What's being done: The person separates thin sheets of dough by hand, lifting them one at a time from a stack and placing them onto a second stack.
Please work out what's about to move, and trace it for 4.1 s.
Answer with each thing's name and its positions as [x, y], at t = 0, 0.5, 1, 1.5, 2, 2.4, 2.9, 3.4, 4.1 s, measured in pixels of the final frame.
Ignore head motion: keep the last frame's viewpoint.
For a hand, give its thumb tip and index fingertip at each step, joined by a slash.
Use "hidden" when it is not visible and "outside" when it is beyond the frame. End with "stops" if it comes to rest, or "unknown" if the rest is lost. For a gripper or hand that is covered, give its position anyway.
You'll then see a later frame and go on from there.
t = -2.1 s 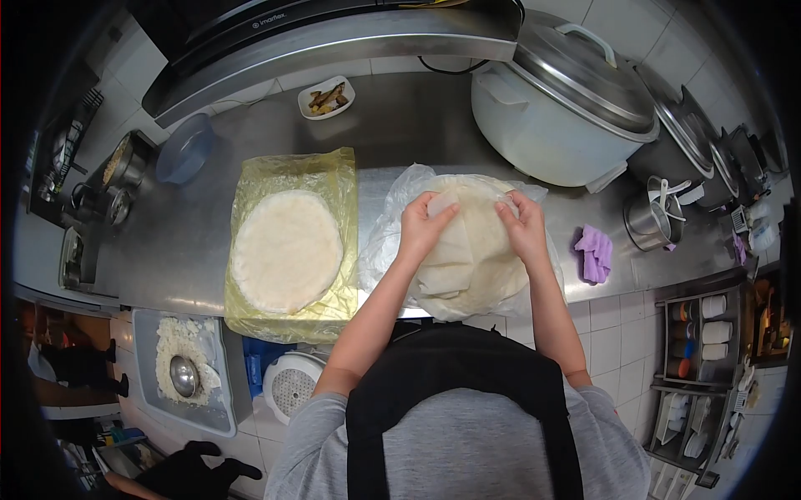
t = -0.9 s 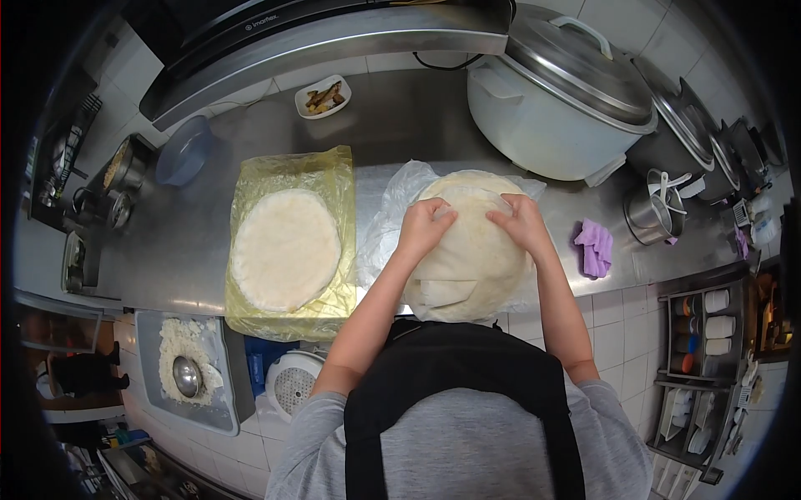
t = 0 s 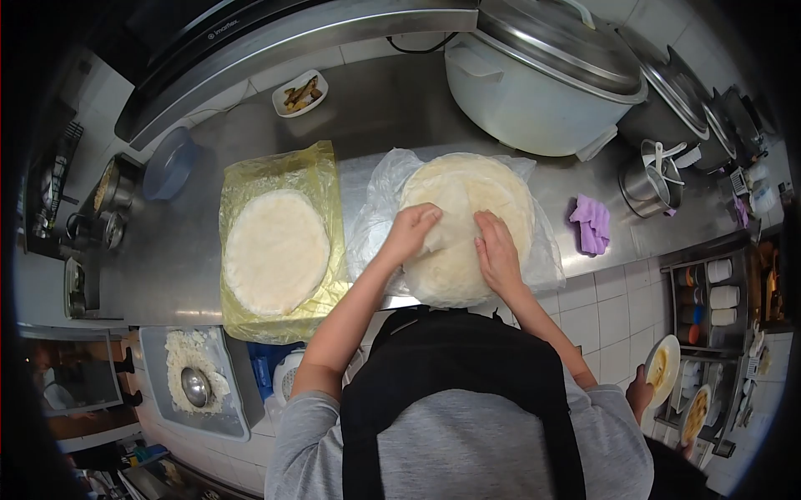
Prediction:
thin round dough sheet: [447, 244] [421, 195] [378, 176] [339, 230] [239, 267] [278, 253] [268, 255] [274, 251] [274, 251]
left hand: [439, 216]/[442, 218] [377, 160]/[389, 165] [341, 165]/[359, 150] [315, 253]/[309, 240] [200, 284]/[205, 284] [244, 272]/[230, 257] [241, 269]/[218, 256] [317, 258]/[310, 242] [418, 173]/[426, 164]
right hand: [479, 239]/[480, 215] [475, 242]/[479, 216] [435, 225]/[437, 190] [366, 171]/[368, 175] [249, 186]/[255, 190] [290, 200]/[284, 196] [277, 206]/[265, 189] [411, 177]/[409, 160] [522, 225]/[527, 209]

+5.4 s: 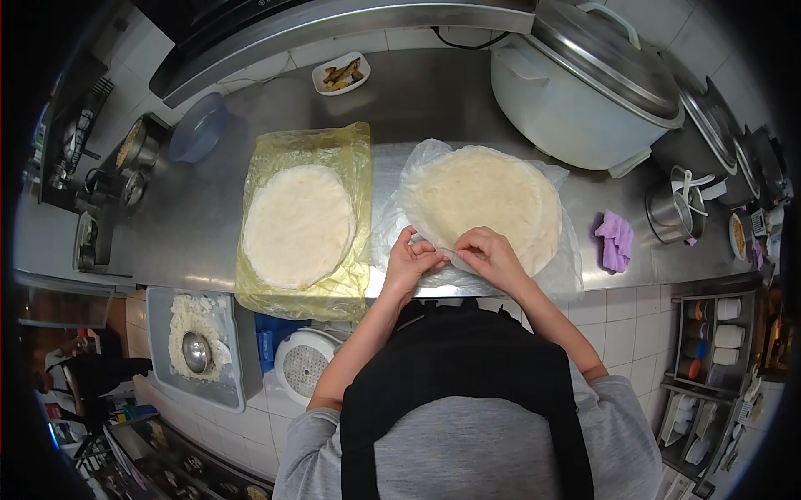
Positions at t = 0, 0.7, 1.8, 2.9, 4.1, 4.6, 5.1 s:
left hand: [440, 252]/[427, 227] [433, 246]/[422, 222] [426, 236]/[420, 217] [436, 228]/[431, 210] [437, 217]/[434, 204] [436, 212]/[431, 206] [428, 215]/[426, 207]
right hand: [462, 256]/[462, 249] [439, 243]/[442, 235] [452, 224]/[455, 225] [459, 212]/[464, 207] [454, 210]/[454, 203] [453, 209]/[453, 205] [441, 211]/[445, 217]

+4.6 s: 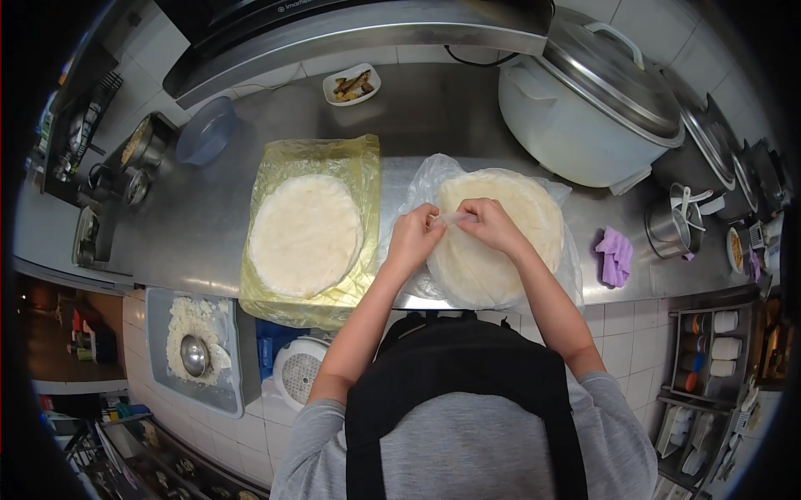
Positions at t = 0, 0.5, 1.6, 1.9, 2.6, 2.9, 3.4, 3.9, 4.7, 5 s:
left hand: [444, 226]/[439, 220] [436, 229]/[435, 221] [461, 277]/[491, 256] [477, 298]/[490, 288] [520, 266]/[519, 258] [508, 244]/[507, 236] [527, 286]/[531, 257] [521, 261]/[523, 250] [525, 248]/[527, 240] [518, 240]/[517, 236]
right hand: [460, 224]/[460, 220] [448, 225]/[452, 231] [528, 223]/[523, 219] [556, 267]/[552, 269] [518, 283]/[521, 289] [519, 287]/[520, 287] [524, 281]/[528, 266] [526, 282]/[530, 267] [530, 273]/[534, 256] [529, 256]/[534, 249]

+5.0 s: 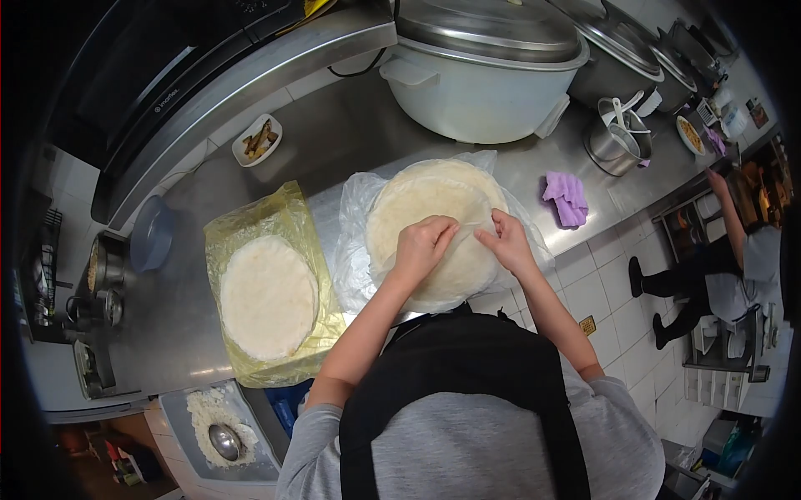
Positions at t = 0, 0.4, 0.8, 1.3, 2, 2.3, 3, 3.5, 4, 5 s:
left hand: [453, 227]/[452, 224] [453, 229]/[442, 215] [462, 233]/[453, 213] [448, 222]/[445, 218] [443, 230]/[439, 214] [441, 219]/[439, 206] [445, 220]/[448, 204] [433, 204]/[429, 204] [423, 212]/[422, 208] [430, 206]/[419, 197]
right hand: [475, 235]/[478, 226] [472, 239]/[469, 230] [472, 245]/[473, 239] [469, 244]/[464, 228] [463, 234]/[458, 215] [458, 230]/[452, 214] [454, 232]/[451, 213] [461, 231]/[455, 220] [473, 229]/[469, 229] [458, 212]/[452, 212]

